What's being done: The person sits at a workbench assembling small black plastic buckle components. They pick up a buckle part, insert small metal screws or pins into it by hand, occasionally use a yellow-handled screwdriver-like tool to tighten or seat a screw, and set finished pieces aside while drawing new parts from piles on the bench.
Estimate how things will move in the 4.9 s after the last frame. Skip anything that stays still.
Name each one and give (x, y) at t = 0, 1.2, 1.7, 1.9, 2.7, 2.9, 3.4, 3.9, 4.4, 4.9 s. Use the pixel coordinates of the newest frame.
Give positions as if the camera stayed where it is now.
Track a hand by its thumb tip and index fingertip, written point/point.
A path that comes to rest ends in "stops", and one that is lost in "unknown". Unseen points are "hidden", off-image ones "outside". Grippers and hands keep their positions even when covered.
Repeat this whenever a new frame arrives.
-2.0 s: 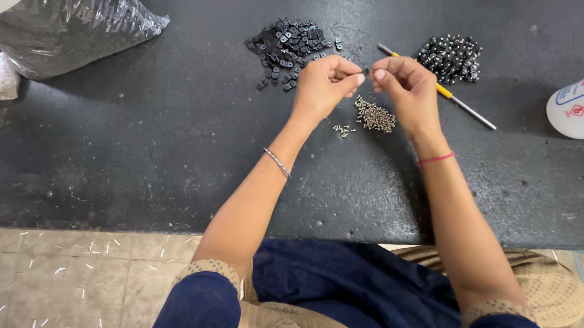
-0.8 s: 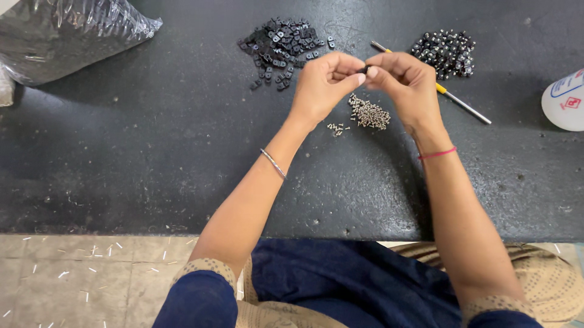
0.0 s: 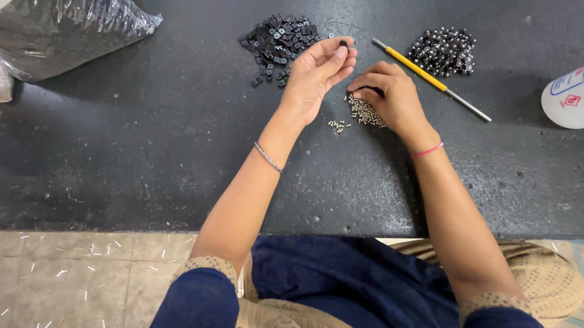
yellow-handled screwdriver: (432, 79) (432, 79) (432, 79) (432, 79) (432, 79) (432, 79) (432, 79) (431, 82) (401, 83) (396, 85)
small black plastic buckle piece: (343, 45) (362, 62) (364, 64) (363, 67) (368, 69) (366, 70) (364, 75) (347, 49) (332, 48) (331, 50)
left hand: (341, 51)/(349, 43) (359, 69)/(359, 65) (362, 72)/(356, 69) (361, 73)/(356, 70) (367, 79)/(363, 68) (363, 77)/(370, 60) (362, 78)/(367, 67) (345, 55)/(353, 45) (328, 52)/(332, 46) (325, 50)/(330, 47)
right hand: (355, 97)/(353, 88) (370, 64)/(376, 61) (370, 64)/(375, 64) (370, 68)/(374, 62) (372, 68)/(370, 67) (375, 68)/(368, 67) (370, 71)/(363, 70) (404, 69)/(408, 61) (377, 70)/(379, 61) (370, 76)/(373, 66)

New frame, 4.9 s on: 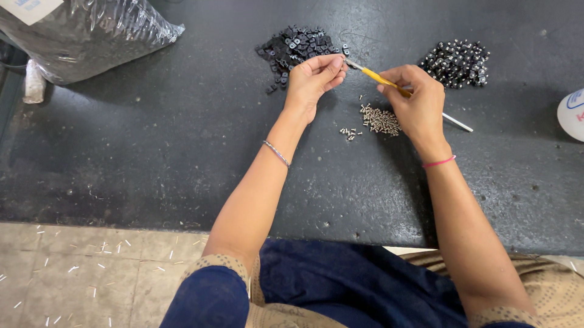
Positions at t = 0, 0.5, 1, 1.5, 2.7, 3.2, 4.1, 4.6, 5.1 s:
yellow-handled screwdriver: (408, 95) (414, 94) (417, 92) (417, 92) (418, 93) (417, 93) (433, 101) (430, 92) (410, 94)
left hand: (339, 60)/(343, 57) (343, 68)/(345, 65) (347, 73)/(348, 65) (348, 71)/(348, 64) (348, 73)/(349, 66) (346, 74)/(348, 65) (340, 70)/(347, 64) (338, 65)/(344, 56) (337, 62)/(341, 56)
right hand: (382, 86)/(386, 76) (390, 86)/(387, 79) (393, 81)/(392, 79) (394, 79)/(393, 82) (396, 79)/(396, 82) (385, 91)/(398, 78) (401, 82)/(407, 77) (407, 79)/(410, 73) (384, 89)/(385, 75)

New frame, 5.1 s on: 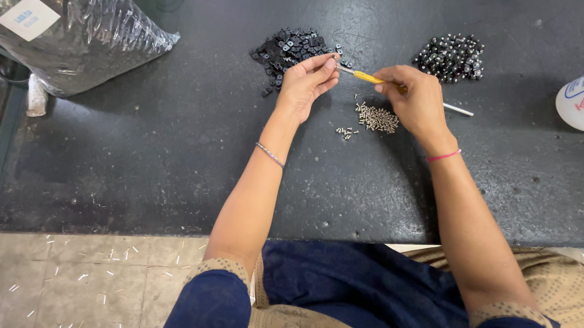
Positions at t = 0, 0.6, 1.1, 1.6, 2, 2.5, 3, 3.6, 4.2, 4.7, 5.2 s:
yellow-handled screwdriver: (405, 90) (414, 92) (419, 100) (398, 115) (398, 115) (409, 114) (435, 84) stops
small black plastic buckle piece: (335, 62) (340, 71) (343, 63) (395, 71) hidden hidden hidden hidden hidden hidden hidden
small black plastic buckle piece: hidden hidden hidden hidden hidden hidden hidden (355, 75) (364, 77) (366, 80) (372, 78)
left hand: (331, 63)/(336, 56) (337, 72)/(340, 64) (339, 66)/(344, 57) (334, 66)/(331, 60) (307, 77)/(308, 69) (300, 67)/(304, 67) (315, 80)/(319, 74) (349, 75)/(352, 70) (359, 83)/(358, 76) (363, 84)/(362, 78) (367, 83)/(367, 77)
right hand: (379, 87)/(379, 73) (387, 86)/(379, 79) (392, 77)/(394, 72) (405, 69)/(404, 67) (450, 55)/(444, 49) (374, 94)/(369, 89) (363, 96)/(355, 89) (376, 80)/(378, 75) (371, 82)/(378, 80) (371, 83)/(378, 80) (376, 78)/(373, 75)

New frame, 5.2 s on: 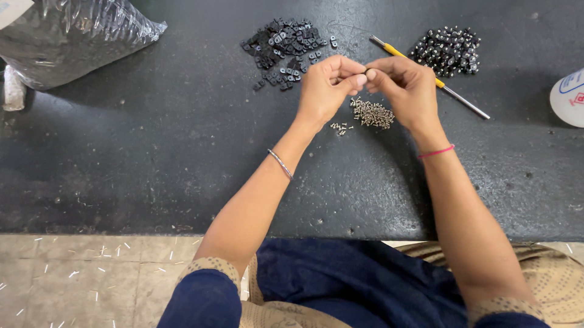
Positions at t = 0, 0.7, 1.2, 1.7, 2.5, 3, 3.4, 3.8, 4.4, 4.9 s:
small black plastic buckle piece: (367, 71) (346, 54) (359, 66) (365, 72) (371, 79) hidden hidden hidden hidden hidden
left hand: (362, 77)/(362, 70) (346, 60)/(348, 53) (356, 73)/(355, 68) (361, 79)/(359, 74) (369, 85)/(367, 81) (296, 47)/(295, 41) (316, 67)/(309, 65) (320, 63)/(312, 60) (351, 77)/(348, 69) (356, 81)/(353, 76)
right hand: (371, 71)/(368, 69) (362, 102)/(357, 92) (370, 76)/(373, 72) (370, 72)/(376, 70) (376, 77)/(378, 75) (457, 45)/(458, 35) (369, 91)/(363, 81) (355, 102)/(349, 93) (365, 76)/(371, 72) (363, 78)/(370, 74)

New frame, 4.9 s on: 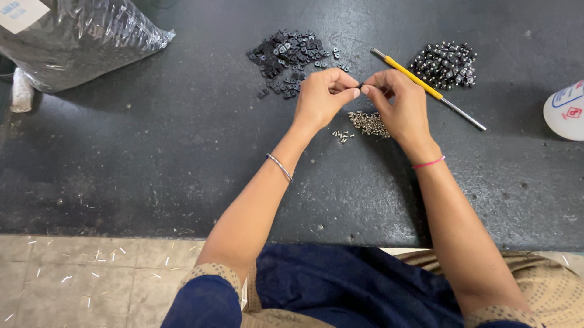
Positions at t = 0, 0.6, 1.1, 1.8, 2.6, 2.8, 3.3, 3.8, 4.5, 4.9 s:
small black plastic buckle piece: (360, 86) (370, 87) (370, 77) (343, 61) (355, 71) (364, 75) (371, 80) (373, 88) (410, 64) hidden
left hand: (357, 91)/(354, 86) (367, 93)/(364, 86) (365, 82)/(366, 75) (343, 68)/(345, 60) (353, 79)/(353, 67) (359, 83)/(358, 76) (368, 88)/(366, 81) (371, 93)/(369, 89) (343, 74)/(341, 55) (294, 70)/(293, 61)
right hand: (364, 88)/(371, 85) (375, 85)/(377, 84) (373, 79)/(374, 77) (348, 115)/(353, 111) (376, 77)/(377, 73) (375, 79)/(378, 75) (376, 80)/(380, 77) (374, 87)/(376, 83) (417, 67)/(419, 63) (422, 67)/(418, 60)

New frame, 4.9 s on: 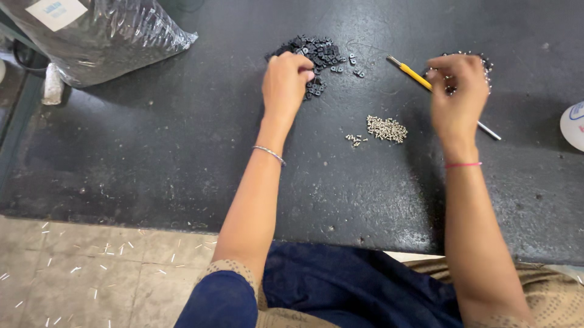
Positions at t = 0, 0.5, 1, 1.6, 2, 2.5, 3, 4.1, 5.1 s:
left hand: (310, 74)/(310, 66) (333, 74)/(328, 68) (336, 70)/(334, 63) (166, 110)/(156, 102) (127, 170)/(106, 164) (129, 164)/(109, 159) (133, 166)/(111, 159) (387, 190)/(394, 182) (353, 135)/(358, 127)
right hand: (437, 76)/(433, 69) (392, 105)/(396, 97) (396, 89)/(401, 88) (389, 88)/(394, 88) (409, 85)/(412, 81) (431, 108)/(435, 103) (431, 120)/(429, 113) (434, 113)/(433, 107) (356, 101)/(363, 73)

